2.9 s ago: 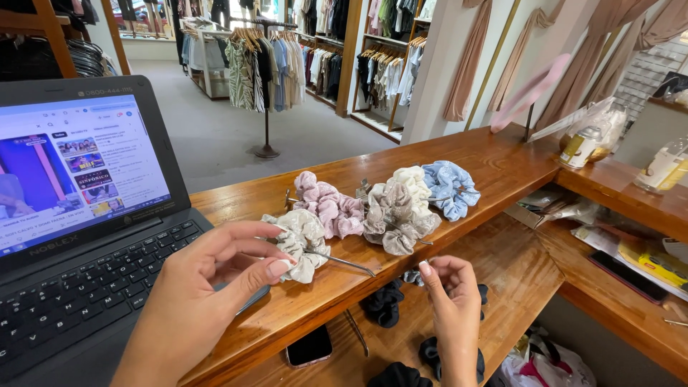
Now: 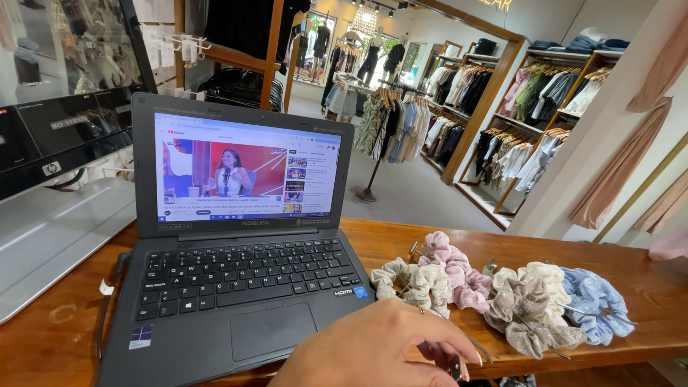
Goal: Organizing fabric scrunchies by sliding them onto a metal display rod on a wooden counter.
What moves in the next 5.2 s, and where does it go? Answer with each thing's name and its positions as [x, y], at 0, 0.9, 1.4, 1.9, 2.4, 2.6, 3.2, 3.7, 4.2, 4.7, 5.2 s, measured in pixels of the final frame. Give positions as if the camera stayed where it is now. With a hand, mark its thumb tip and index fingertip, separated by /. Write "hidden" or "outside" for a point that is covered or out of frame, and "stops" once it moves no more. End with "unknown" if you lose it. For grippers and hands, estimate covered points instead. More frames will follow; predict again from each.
metal display rod: [456, 372] [465, 385] [467, 381] outside outside outside outside outside outside [451, 383] [494, 364]
left hand: [455, 380]/[476, 362] [456, 386]/[459, 358] [454, 380]/[460, 348] outside/[456, 365] outside/[453, 364] outside/[449, 365] outside/[443, 361] outside/[442, 359] outside/[439, 365] outside/[450, 363] [431, 354]/[431, 330]

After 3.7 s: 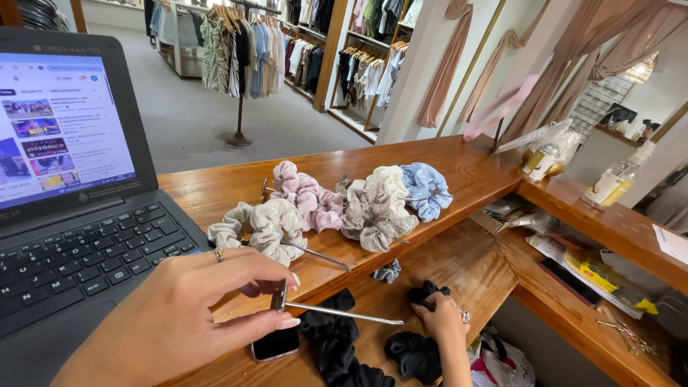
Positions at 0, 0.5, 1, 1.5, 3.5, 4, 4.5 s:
metal display rod: [341, 313] [341, 313] [305, 303] [343, 268] [346, 271] [284, 297] [381, 288]
black scrunchie: [427, 295] [408, 320] hidden hidden hidden hidden hidden
black scrunchie: [413, 355] [413, 355] [413, 355] [413, 355] [420, 262] [340, 303] [342, 309]
left hand: [287, 322]/[286, 286] [289, 321]/[289, 291] [299, 315]/[294, 286] [277, 285]/[275, 261] [290, 286]/[283, 269] [288, 326]/[291, 297] [291, 297]/[287, 274]
right hand: [413, 304]/[426, 305] [415, 337]/[416, 323] [330, 323]/[328, 301] [452, 307]/[458, 289] [456, 236]/[428, 237] [359, 282]/[361, 257] [387, 315]/[382, 306]

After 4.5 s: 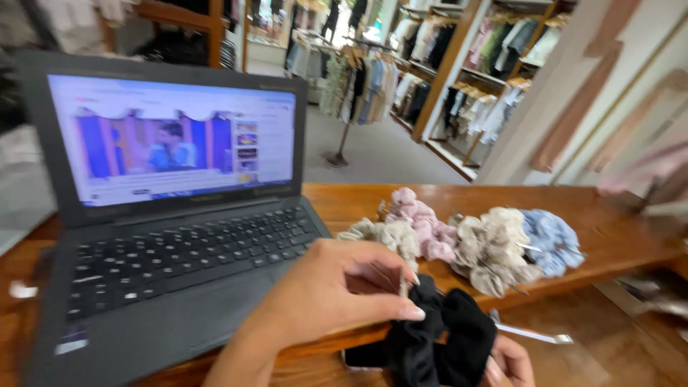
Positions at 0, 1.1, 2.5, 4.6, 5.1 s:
metal display rod: [511, 330] [500, 305] [508, 320] stops
black scrunchie: [468, 339] [483, 323] [459, 339] [448, 353] [451, 356]
black scrunchie: hidden outside [474, 326] [479, 337] [483, 338]
left hand: [416, 313]/[413, 291] [408, 305]/[402, 282] [414, 307]/[408, 287] [422, 310]/[415, 288] [425, 309]/[418, 289]
right hand: [486, 365]/[481, 354] outside [490, 331]/[475, 295] unknown

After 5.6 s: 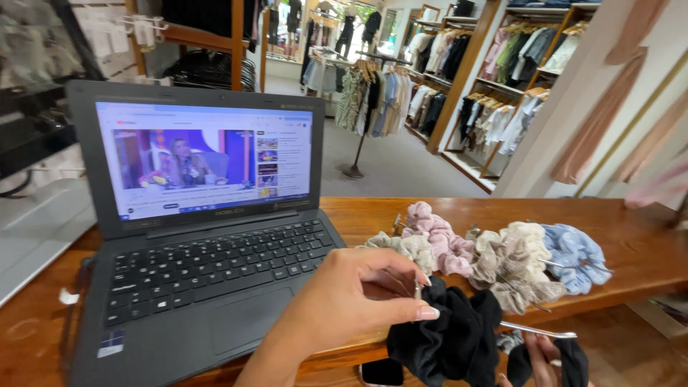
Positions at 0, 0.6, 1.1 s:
metal display rod: [512, 326] [547, 369] [548, 359]
black scrunchie: [417, 333] [411, 344] [419, 349]
black scrunchie: [454, 335] [446, 355] [449, 356]
black scrunchie: [483, 333] [476, 359] [474, 364]
black scrunchie: [548, 361] [502, 373] [498, 369]
left hand: [432, 313]/[426, 295] [423, 331]/[422, 307] [415, 330]/[416, 303]
right hand: [510, 373]/[544, 335] [472, 375]/[482, 313] [516, 379]/[509, 363]

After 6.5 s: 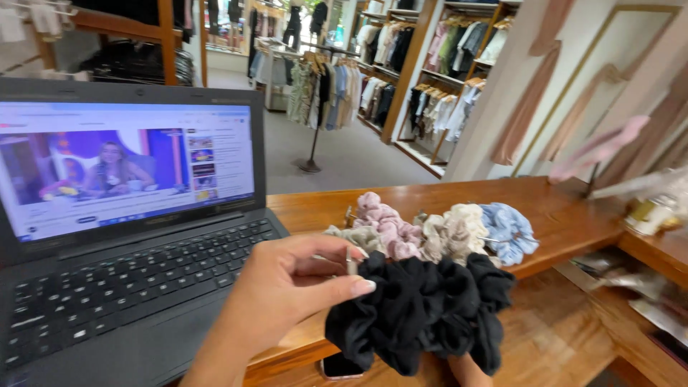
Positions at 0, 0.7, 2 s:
metal display rod: [354, 266] [335, 262] [356, 275]
black scrunchie: [428, 309] [411, 306] [421, 323]
black scrunchie: [457, 306] [439, 302] [447, 325]
black scrunchie: [489, 310] [471, 300] [469, 329]
left hand: [365, 289]/[360, 265] [347, 285]/[347, 262] [367, 298]/[363, 276]

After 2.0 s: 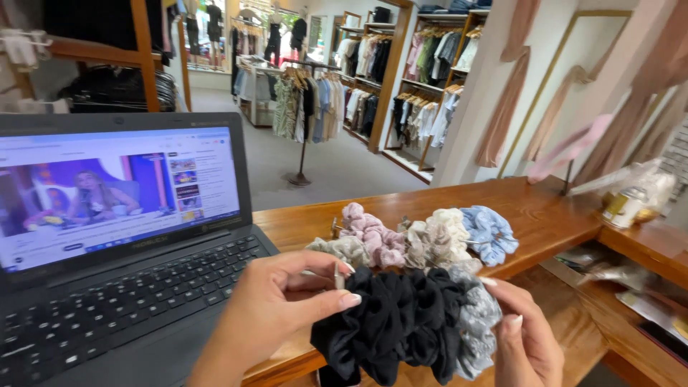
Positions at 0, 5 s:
metal display rod: [341, 279] [454, 349]
black scrunchie: [342, 328] [331, 245]
black scrunchie: [376, 325] [336, 256]
black scrunchie: [404, 320] [341, 266]
black scrunchie: [428, 320] [345, 277]
black scrunchie: [448, 322] [349, 288]
silver-gray scrunchie: [476, 322] [363, 324]
left hand: [352, 300]/[348, 280] [313, 305]/[316, 238]
right hand: [509, 320]/[491, 286] [474, 375]/[459, 369]

